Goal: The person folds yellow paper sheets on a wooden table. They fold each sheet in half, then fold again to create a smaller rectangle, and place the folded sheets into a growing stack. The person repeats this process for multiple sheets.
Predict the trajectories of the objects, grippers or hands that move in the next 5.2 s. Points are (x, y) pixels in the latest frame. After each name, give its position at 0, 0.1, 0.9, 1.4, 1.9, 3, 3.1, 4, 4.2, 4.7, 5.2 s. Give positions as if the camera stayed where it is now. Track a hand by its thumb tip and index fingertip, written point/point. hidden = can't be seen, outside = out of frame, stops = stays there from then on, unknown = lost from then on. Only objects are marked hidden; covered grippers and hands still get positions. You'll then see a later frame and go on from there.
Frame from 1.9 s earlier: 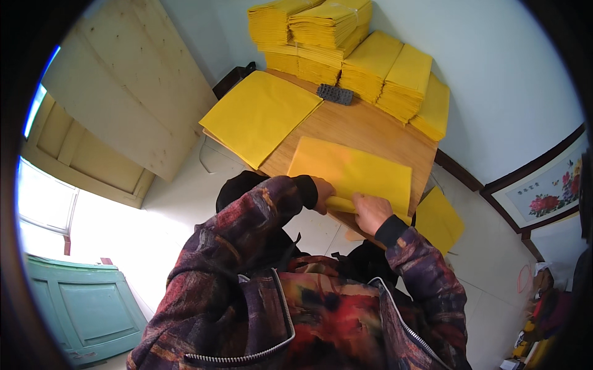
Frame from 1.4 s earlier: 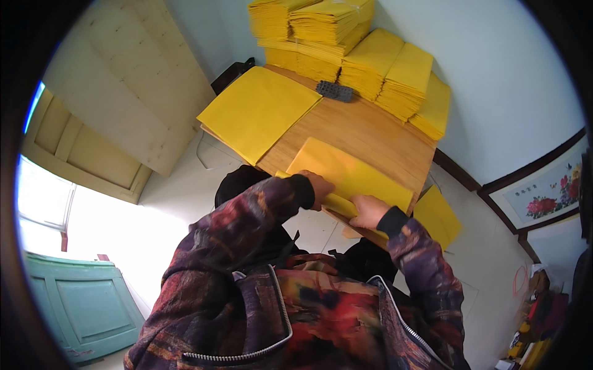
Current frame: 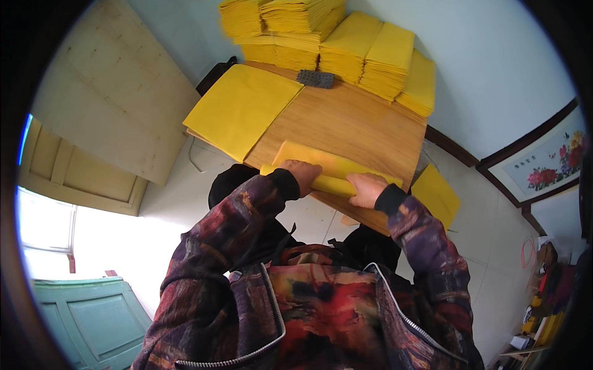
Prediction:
thin stack of yellow paper sheets: (334, 176) (333, 177) (332, 183) (332, 138) (330, 118) (338, 130) (334, 123) (316, 149) (310, 157) stops
left hand: (314, 189)/(315, 176) (312, 194)/(313, 183) (311, 191)/(313, 179) (293, 127)/(273, 96) (356, 152)/(358, 122) (358, 166)/(358, 154) (356, 163)/(357, 153) (334, 152)/(331, 143) (321, 151)/(326, 141) (315, 147)/(321, 151) (316, 172)/(328, 149)
right hand: (353, 199)/(354, 186) (356, 192)/(356, 180) (348, 198)/(349, 181) (346, 170)/(344, 150) (333, 174)/(325, 151) (331, 180)/(331, 165) (333, 185)/(331, 173) (332, 212)/(331, 201) (337, 221)/(328, 213) (333, 210)/(343, 191) (340, 217)/(339, 203)

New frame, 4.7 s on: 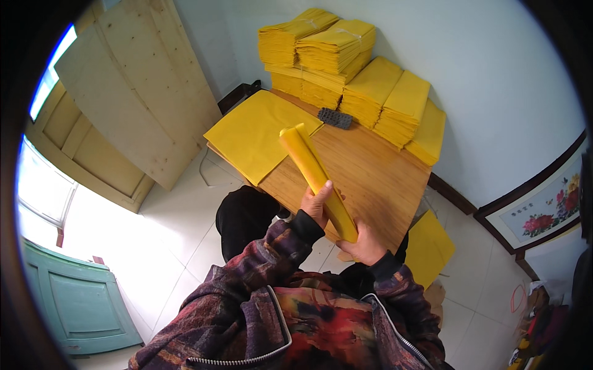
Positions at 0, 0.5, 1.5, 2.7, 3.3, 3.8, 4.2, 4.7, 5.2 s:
thin stack of yellow paper sheets: (321, 185) (324, 187) (347, 172) (333, 178) (350, 178) (351, 177) (312, 154) (324, 181) (340, 196)
left hand: (328, 183)/(332, 187) (327, 205)/(340, 186) (355, 212)/(358, 199) (348, 205)/(353, 197) (349, 204)/(352, 186) (356, 204)/(359, 180) (336, 178)/(335, 164) (333, 188)/(341, 175) (346, 202)/(357, 196)
right hand: (336, 243)/(346, 227) (341, 250)/(342, 236) (331, 220)/(336, 198) (352, 225)/(351, 223) (417, 189)/(436, 143) (352, 203)/(372, 114) (389, 181)/(399, 144) (354, 210)/(348, 215) (359, 227)/(356, 228)

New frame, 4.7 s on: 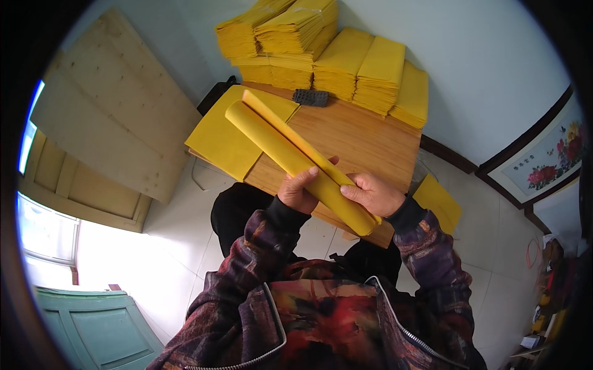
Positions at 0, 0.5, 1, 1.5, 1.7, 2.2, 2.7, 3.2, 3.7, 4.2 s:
thin stack of yellow paper sheets: (304, 165) (327, 176) (343, 177) (343, 169) (345, 170) (345, 169) (356, 162) (353, 167) (352, 168) (344, 165)
left hand: (314, 171)/(321, 155) (332, 182)/(345, 174) (326, 205)/(330, 197) (318, 226)/(321, 210) (320, 231)/(322, 214) (323, 238)/(327, 207) (312, 226)/(315, 194) (297, 196)/(292, 171) (294, 197)/(288, 172) (286, 196)/(286, 183)
right hand: (341, 190)/(337, 195) (352, 205)/(350, 207) (378, 168)/(379, 169) (384, 134)/(383, 135) (387, 130)/(386, 129) (389, 125)/(387, 125) (398, 134)/(400, 126) (404, 206)/(406, 206) (396, 219)/(401, 218) (360, 211)/(363, 199)

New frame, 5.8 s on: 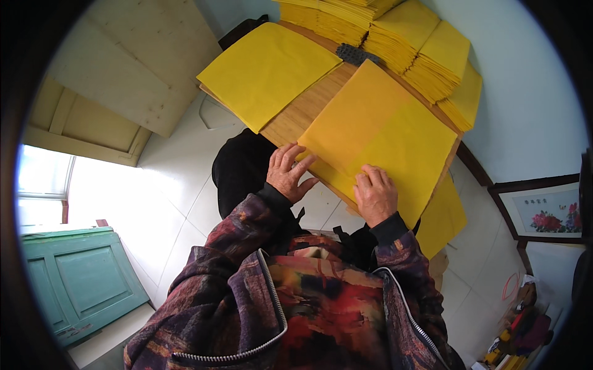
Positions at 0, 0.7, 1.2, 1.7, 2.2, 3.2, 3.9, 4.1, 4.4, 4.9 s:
thin stack of yellow paper sheets: (378, 143) (382, 144) (383, 145) (381, 155) (382, 156) (381, 151) (377, 152) stops
right hand: (358, 185)/(361, 178) (401, 191)/(411, 178) (397, 172)/(411, 154) (396, 182)/(410, 166) (406, 172)/(418, 157) (406, 170)/(417, 155) (438, 161)/(447, 153) (435, 163)/(446, 154) (434, 168)/(445, 157) (437, 174)/(445, 162)

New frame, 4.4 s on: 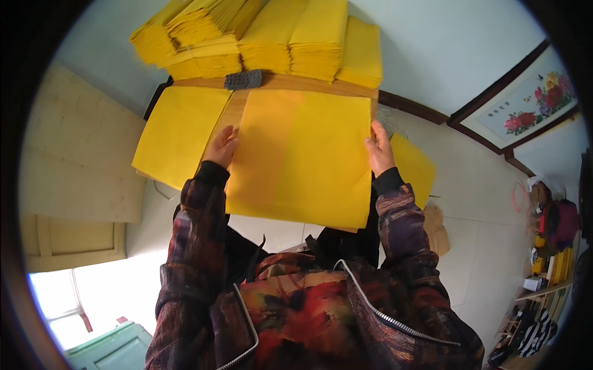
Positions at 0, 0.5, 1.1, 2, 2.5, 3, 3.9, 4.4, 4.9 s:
left hand: (238, 140)/(233, 128) (236, 135)/(231, 126) (237, 137)/(233, 125) (251, 220)/(250, 188) (231, 205)/(239, 194) (231, 190)/(233, 183) (231, 170)/(227, 154) (231, 161)/(227, 144) (232, 159)/(229, 141)
right hand: (366, 139)/(373, 122) (371, 143)/(375, 126) (368, 142)/(374, 126) (335, 212)/(339, 190) (327, 232)/(331, 202) (353, 216)/(349, 195) (357, 179)/(359, 176) (361, 163)/(366, 161) (362, 157)/(370, 159)

